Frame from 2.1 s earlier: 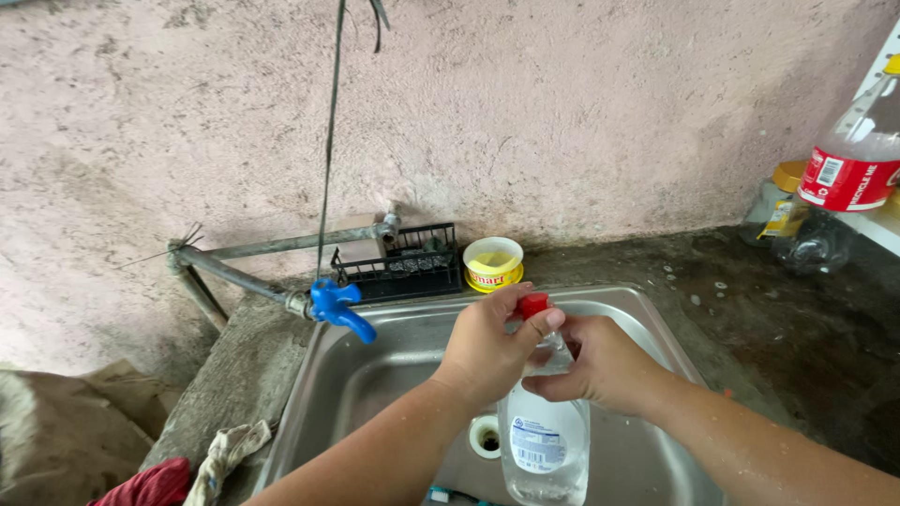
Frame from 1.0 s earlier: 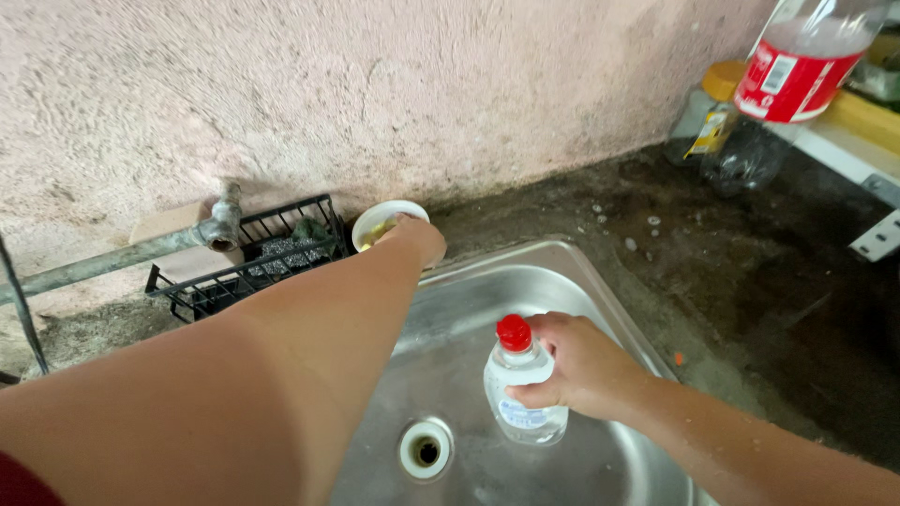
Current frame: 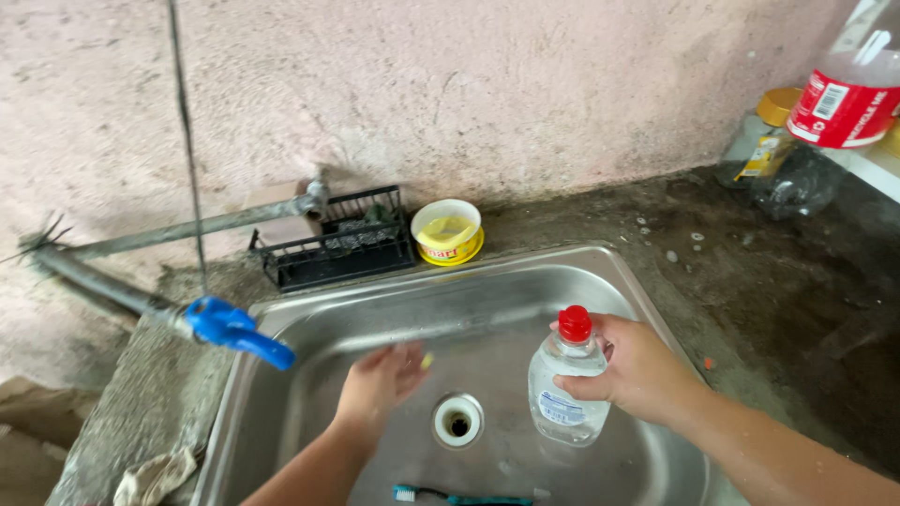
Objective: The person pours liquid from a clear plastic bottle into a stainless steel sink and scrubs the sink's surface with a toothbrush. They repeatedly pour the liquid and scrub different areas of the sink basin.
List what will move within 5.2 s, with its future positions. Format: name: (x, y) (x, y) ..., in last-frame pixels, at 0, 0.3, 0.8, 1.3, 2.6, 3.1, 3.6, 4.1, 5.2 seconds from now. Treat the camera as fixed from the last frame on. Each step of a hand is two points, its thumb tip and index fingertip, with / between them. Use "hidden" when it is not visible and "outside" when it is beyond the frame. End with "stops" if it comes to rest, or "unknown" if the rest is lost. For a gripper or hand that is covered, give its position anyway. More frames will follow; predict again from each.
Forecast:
clear plastic bottle with red cap: (570, 382) (544, 421) (524, 458) (506, 483) (668, 443) (656, 430) (665, 425) (635, 435) outside
left hand: (401, 346)/(416, 346) (315, 468)/(317, 429) outside/(253, 488) outside (488, 452)/(508, 416) (399, 407)/(407, 345) (414, 261)/(452, 282) (475, 408)/(466, 383) outside/(262, 480)
right hand: (560, 384)/(550, 330) (534, 420)/(527, 359) (517, 443)/(512, 382) (503, 456)/(502, 391) (660, 435)/(662, 365) (648, 424)/(649, 356) (651, 417)/(659, 350) (627, 429)/(623, 371) (358, 467)/(361, 442)

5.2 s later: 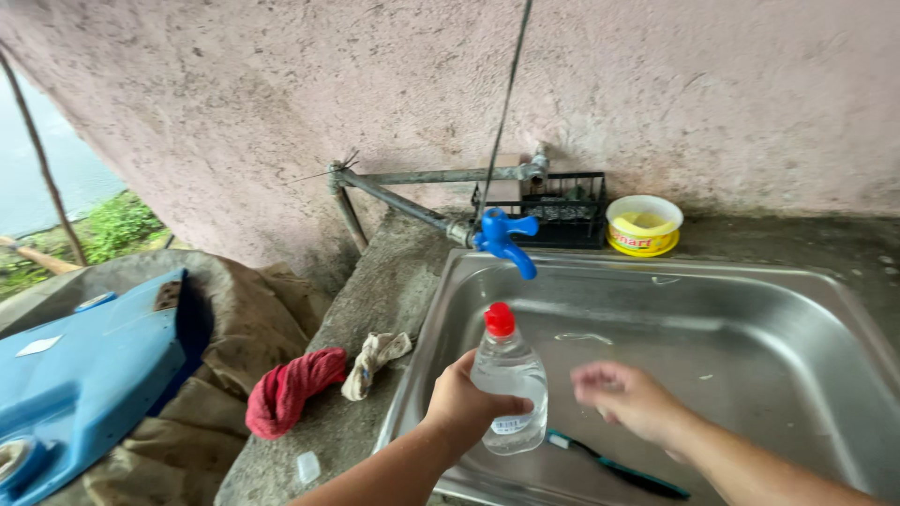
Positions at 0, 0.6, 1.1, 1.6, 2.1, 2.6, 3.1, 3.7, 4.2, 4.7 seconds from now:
clear plastic bottle with red cap: (509, 384) (605, 363) (778, 402) (730, 391) (730, 391) (730, 391) (730, 391) (817, 396) outside (653, 456)
blue plastic tap handle: (508, 225) (508, 225) (508, 225) (517, 216) (526, 212) (528, 215) (522, 220) stops
left hand: (529, 412)/(511, 365) (620, 381)/(620, 345) (532, 296)/(537, 298) (555, 285)/(553, 296) (552, 282)/(550, 289) (539, 316)/(538, 313) (607, 223)/(563, 183) (624, 353)/(555, 296) (742, 384)/(729, 343) (609, 437)/(540, 343)
right hand: (574, 393)/(569, 380) (603, 289)/(592, 251) (755, 373)/(791, 345) (535, 201)/(521, 203) (576, 193)/(556, 208) (527, 335)/(526, 347) (642, 294)/(643, 289) (786, 362)/(793, 342) (740, 216)/(710, 240) (627, 367)/(625, 376)

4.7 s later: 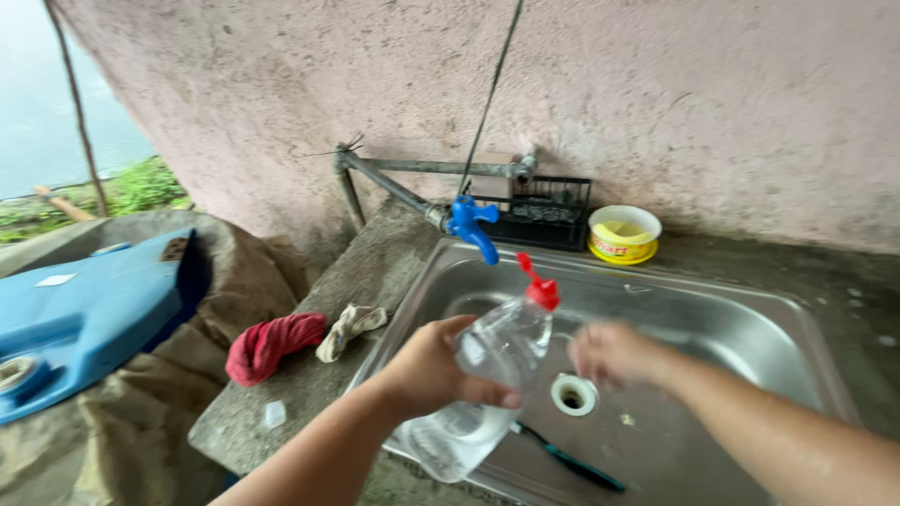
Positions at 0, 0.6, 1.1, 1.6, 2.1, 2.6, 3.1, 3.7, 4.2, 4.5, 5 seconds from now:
clear plastic bottle with red cap: (481, 382) (299, 396) (261, 366) (231, 358) (239, 299) (251, 282) (252, 277) (255, 284) (375, 321) (386, 336) (390, 325)
teal and black toothbrush: (568, 458) (516, 386) (451, 353) (403, 386) (425, 339) (415, 355) (412, 392) (508, 354) (540, 362) (541, 373) (545, 347)
left hand: (514, 402)/(480, 320) (354, 421)/(352, 341) (311, 400)/(311, 340) (291, 393)/(277, 349) (332, 331)/(305, 280) (344, 308)/(320, 278) (348, 310)/(324, 275) (359, 324)/(340, 270) (438, 357)/(422, 324) (423, 373)/(418, 347) (437, 360)/(421, 312)
right hand: (570, 357)/(570, 366) (524, 406)/(523, 390) (446, 346)/(437, 331) (401, 374)/(397, 384) (420, 324)/(415, 335) (413, 345)/(407, 354) (404, 378)/(400, 390) (503, 367)/(507, 339) (550, 373)/(547, 357) (556, 385)/(550, 370) (544, 360)/(537, 336)

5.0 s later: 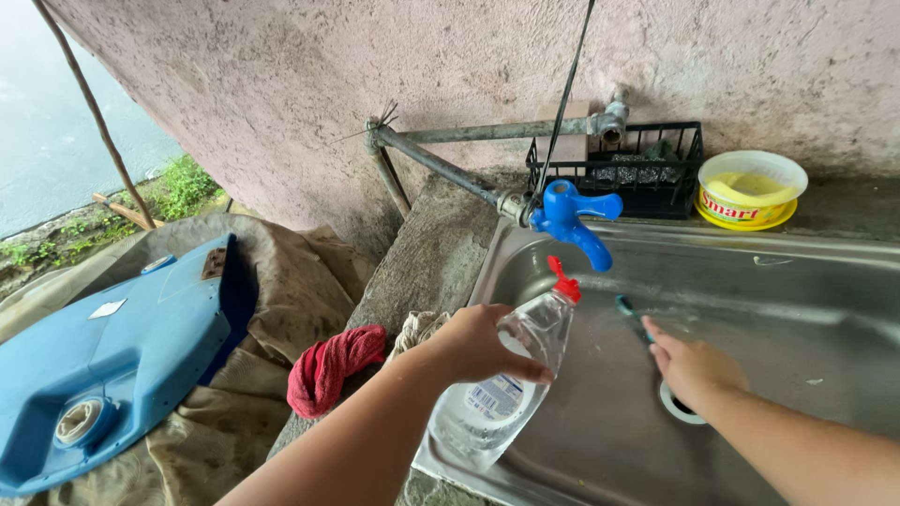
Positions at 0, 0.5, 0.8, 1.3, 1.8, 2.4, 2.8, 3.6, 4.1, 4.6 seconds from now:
clear plastic bottle with red cap: (506, 377) (519, 366) (565, 363) (572, 359) (569, 361) (585, 366) (597, 353) (550, 368) (558, 378) (553, 376)
teal and black toothbrush: (648, 337) (755, 361) (773, 385) (875, 418) (872, 425) (851, 442) (880, 480) (798, 441) (767, 454) (765, 417)
left hand: (543, 384)/(506, 312) (554, 382)/(533, 322) (599, 383)/(580, 339) (609, 384)/(591, 336) (596, 384)/(581, 336) (601, 404)/(607, 355) (618, 389)/(609, 302) (570, 407)/(564, 326) (577, 410)/(579, 343) (576, 403)/(575, 352)
right hand: (649, 353)/(636, 323) (749, 375)/(751, 338) (779, 408)/(765, 368) (877, 436)/(873, 385) (873, 449)/(883, 400) (846, 438)/(837, 469) (886, 503)/(870, 440) (815, 464)/(776, 410) (787, 476)/(742, 424) (792, 445)/(746, 386)

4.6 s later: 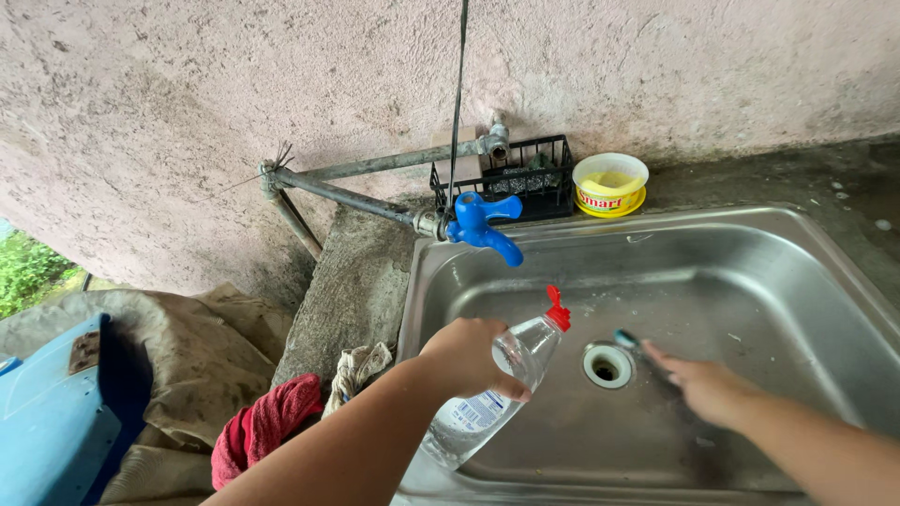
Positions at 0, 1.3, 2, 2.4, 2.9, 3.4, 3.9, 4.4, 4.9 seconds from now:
clear plastic bottle with red cap: (494, 387) (525, 397) (538, 393) (531, 390) (521, 396) (525, 392) (531, 390) (526, 387) (520, 367)
teal and black toothbrush: (665, 365) (676, 409) (665, 372) (694, 386) (653, 370) (635, 368) (643, 357) (641, 355) (672, 360)
left hand: (520, 406)/(507, 357) (562, 413)/(525, 350) (579, 404)/(535, 357) (576, 407)/(532, 355) (565, 408)/(517, 352) (567, 401)/(520, 352) (572, 400)/(527, 356) (565, 396)/(526, 351) (566, 374)/(514, 319)
right hand: (689, 382)/(645, 343) (706, 420)/(651, 396) (693, 387)/(643, 352) (728, 399)/(668, 375) (674, 383)/(635, 352) (648, 381)/(612, 353) (667, 370)/(616, 338) (651, 362)/(617, 334) (682, 369)/(646, 337)

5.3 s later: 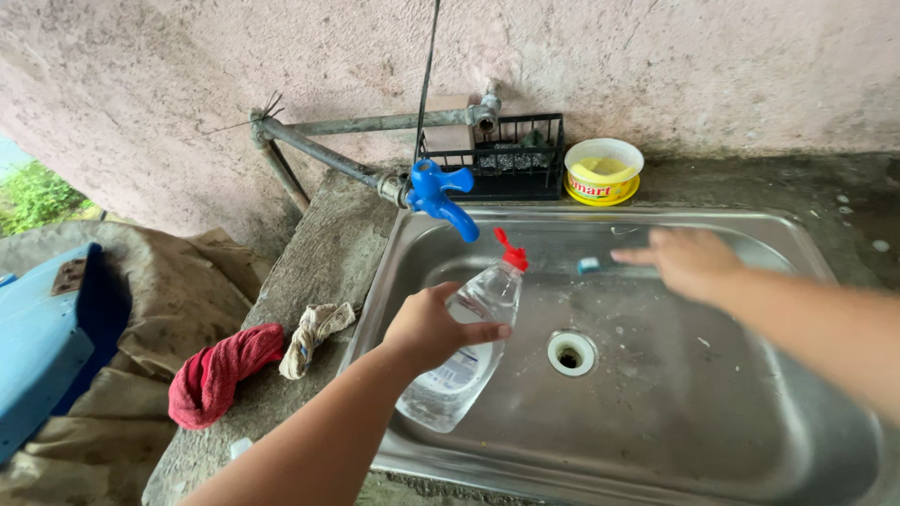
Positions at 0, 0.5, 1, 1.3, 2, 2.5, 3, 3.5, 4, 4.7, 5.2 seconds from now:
clear plastic bottle with red cap: (464, 343) (502, 345) (490, 351) (497, 352) (548, 344) (546, 357) (549, 361) (546, 366) (548, 366) (543, 367) (551, 370)
teal and black toothbrush: (633, 261) (637, 212) (709, 223) (600, 216) (773, 220) (786, 220) (776, 233) (760, 243) (756, 246) (798, 250) (779, 244)
left hand: (507, 340)/(455, 289) (545, 339)/(494, 292) (533, 343)/(486, 303) (538, 343)/(484, 298) (594, 345)/(541, 293) (596, 359)/(542, 303) (596, 363)/(555, 328) (595, 368)/(549, 323) (595, 369)/(554, 323) (593, 371)/(546, 321) (600, 377)/(550, 319)
right hand: (668, 257)/(615, 255) (658, 200)/(636, 211) (727, 213)/(703, 220) (619, 212)/(601, 213) (803, 221)/(800, 222) (816, 212)/(796, 223) (781, 237)/(801, 235) (783, 236)/(769, 243) (776, 238)/(765, 246) (814, 244)/(805, 250) (805, 232)/(800, 244)

